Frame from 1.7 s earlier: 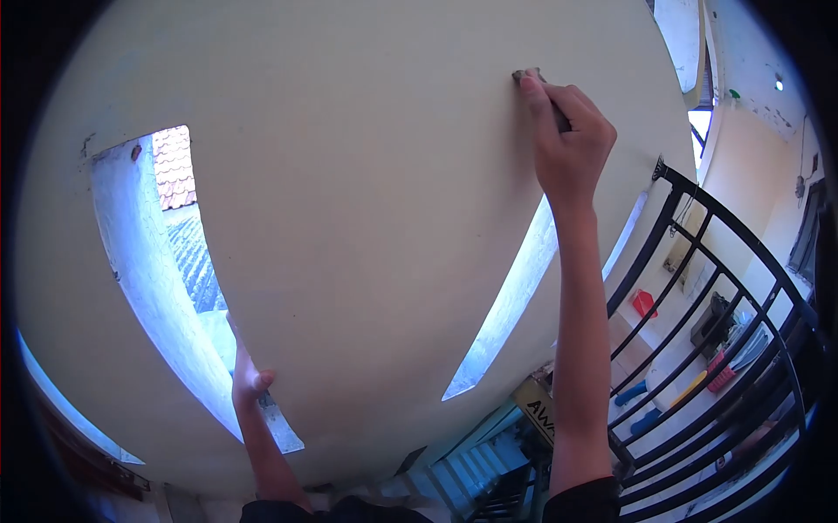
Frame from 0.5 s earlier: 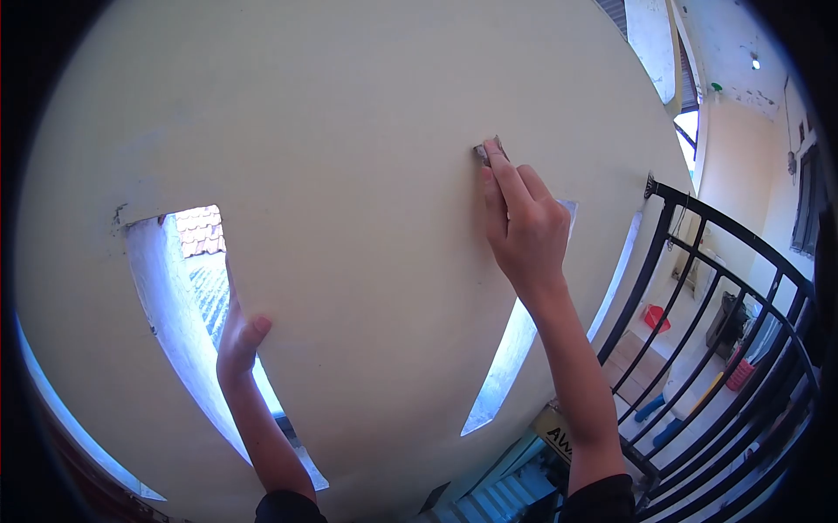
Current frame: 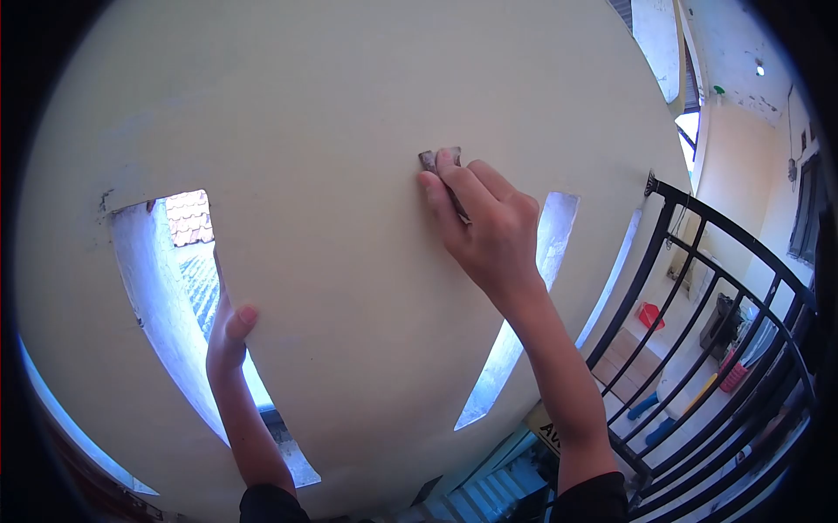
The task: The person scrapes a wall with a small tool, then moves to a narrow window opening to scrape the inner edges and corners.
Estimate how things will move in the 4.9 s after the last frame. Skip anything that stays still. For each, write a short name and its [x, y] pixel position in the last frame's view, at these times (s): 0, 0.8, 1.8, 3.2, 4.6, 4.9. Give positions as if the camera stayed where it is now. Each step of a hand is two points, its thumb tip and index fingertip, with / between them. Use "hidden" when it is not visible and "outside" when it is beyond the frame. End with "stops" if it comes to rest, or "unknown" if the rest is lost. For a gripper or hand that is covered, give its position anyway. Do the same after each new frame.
small flat scraping tool: [439, 163] [393, 233] hidden outside [470, 414] [479, 413]
left hand: [242, 309]/[249, 257] [230, 302]/[246, 269] [186, 277]/[203, 256] [219, 273]/[212, 250] [415, 405]/[410, 389] [393, 419]/[387, 411]
right hand: [439, 174]/[450, 168] [416, 228]/[427, 225] outside outside [467, 421]/[468, 412] [479, 421]/[478, 413]

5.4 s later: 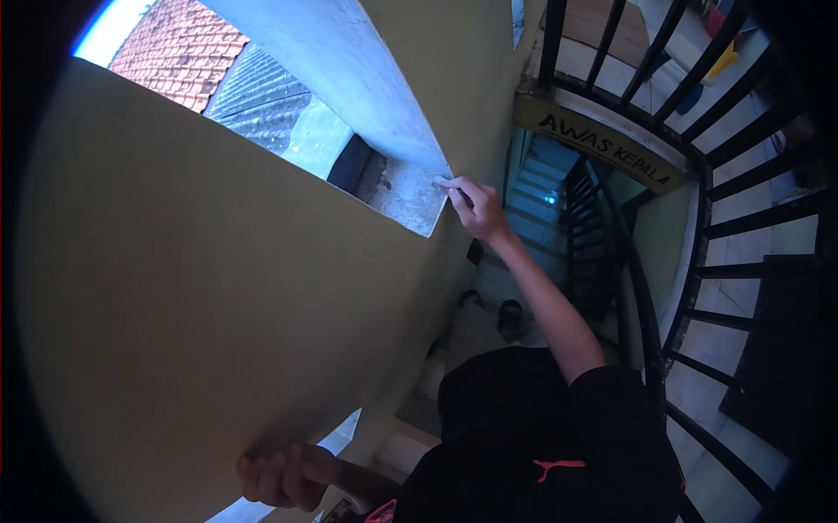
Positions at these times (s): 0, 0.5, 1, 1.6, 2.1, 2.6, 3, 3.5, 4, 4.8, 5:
small flat scraping tool: [444, 183] [434, 201] [441, 199] [455, 192] [452, 186] [453, 189] [440, 212] [438, 208] [445, 188] [447, 188] [453, 188]
left hand: [298, 466]/[288, 450] [307, 460]/[295, 445] [309, 449]/[301, 435] [303, 451]/[296, 444] [303, 444]/[301, 440] [296, 438]/[300, 436] [291, 437]/[291, 431] [290, 438]/[290, 430] [288, 444]/[284, 432] [289, 442]/[291, 434] [291, 442]/[291, 433]
right hand: [454, 190]/[448, 186] [442, 209]/[442, 205] [448, 210]/[451, 203] [454, 189]/[458, 199] [455, 185]/[476, 197] [454, 188]/[475, 202] [444, 203]/[467, 212] [437, 202]/[462, 216] [441, 188]/[467, 205] [444, 185]/[474, 204] [447, 192]/[477, 206]

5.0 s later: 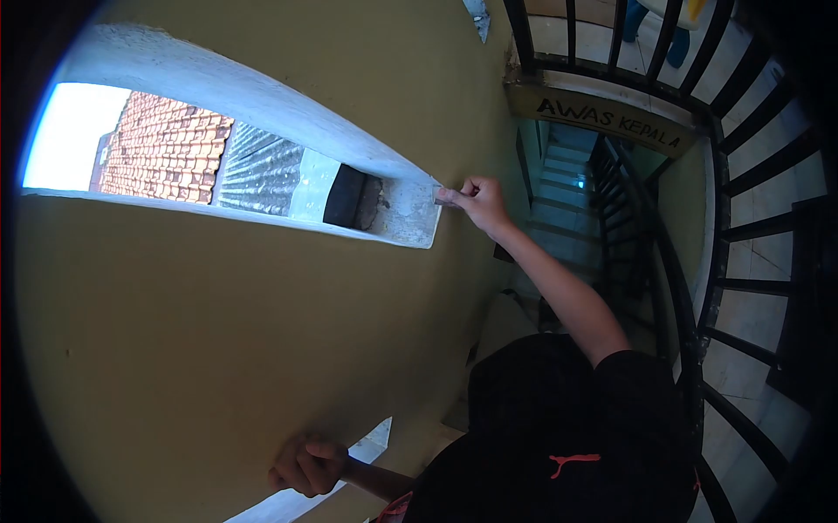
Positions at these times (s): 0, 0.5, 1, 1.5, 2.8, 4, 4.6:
small flat scraping tool: [444, 196] [444, 198] [445, 201] [468, 170] [438, 227] [431, 241] [433, 246]
right hand: [439, 202]/[472, 209] [442, 193]/[473, 207] [440, 204]/[471, 213] [468, 160]/[485, 182] [438, 221]/[463, 234] [426, 233]/[457, 248] [428, 240]/[457, 257]

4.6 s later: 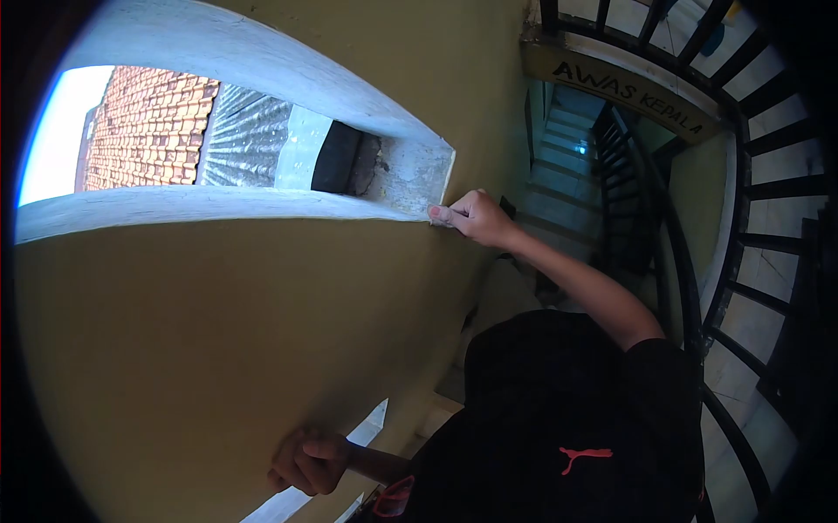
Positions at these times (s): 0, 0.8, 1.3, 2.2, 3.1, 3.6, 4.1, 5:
small flat scraping tool: [439, 217] [435, 235] [434, 222] [428, 225] [434, 225] [419, 227] [423, 226] [416, 226]
right hand: [434, 211]/[465, 230] [436, 219]/[453, 261] [433, 206]/[441, 248] [423, 209]/[439, 254] [427, 214]/[453, 252] [419, 211]/[441, 255] [423, 213]/[440, 256] [412, 209]/[434, 261]

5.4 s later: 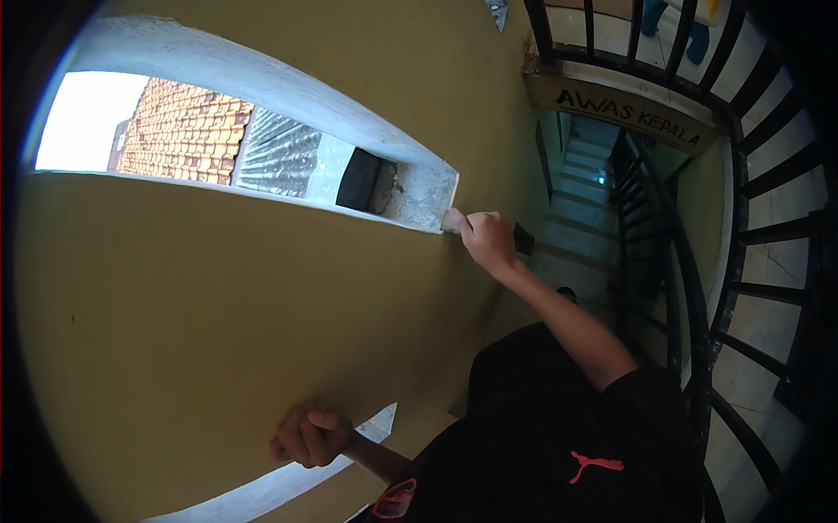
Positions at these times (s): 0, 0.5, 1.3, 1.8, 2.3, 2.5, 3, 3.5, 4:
small flat scraping tool: [450, 221] [459, 187] [398, 292] [445, 244] [429, 237] [439, 249] [470, 238] [441, 224] [446, 232]
right hand: [452, 212]/[471, 231] [452, 183]/[471, 211] [390, 278]/[441, 302] [441, 236]/[470, 267] [426, 224]/[453, 253] [444, 239]/[455, 264] [482, 246]/[481, 233] [450, 234]/[449, 222] [443, 234]/[447, 230]

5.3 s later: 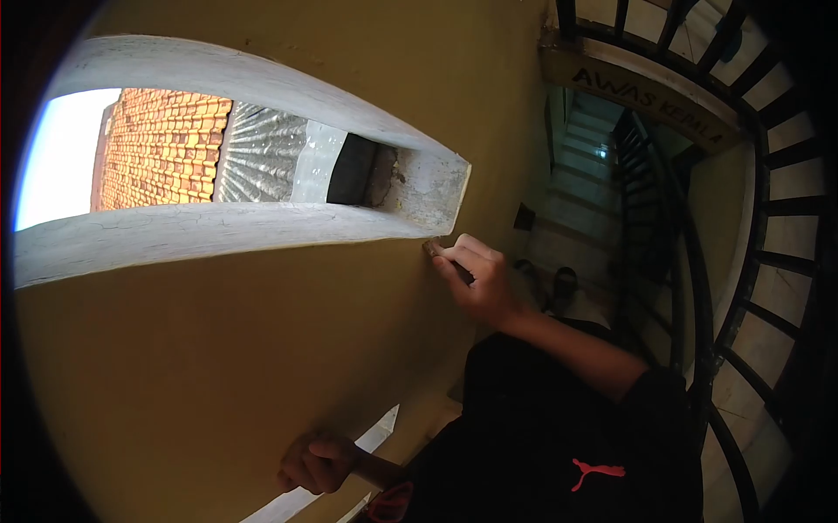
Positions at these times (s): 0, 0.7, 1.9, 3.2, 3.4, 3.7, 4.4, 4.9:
small flat scraping tool: [437, 254] [458, 229] [268, 308] [458, 196] [449, 224] [431, 230] [335, 244] [446, 226]
left hand: [302, 444]/[314, 434] [302, 445]/[308, 436] [315, 453]/[324, 438] [322, 445]/[321, 439] [312, 451]/[325, 439] [311, 453]/[325, 440] [313, 453]/[326, 441] [316, 459]/[327, 445]
right hand: [440, 259]/[444, 262] [465, 240]/[465, 231] [294, 341]/[288, 309] [465, 209]/[463, 197] [452, 235]/[455, 233] [435, 235]/[438, 246] [352, 269]/[361, 269] [460, 237]/[449, 224]

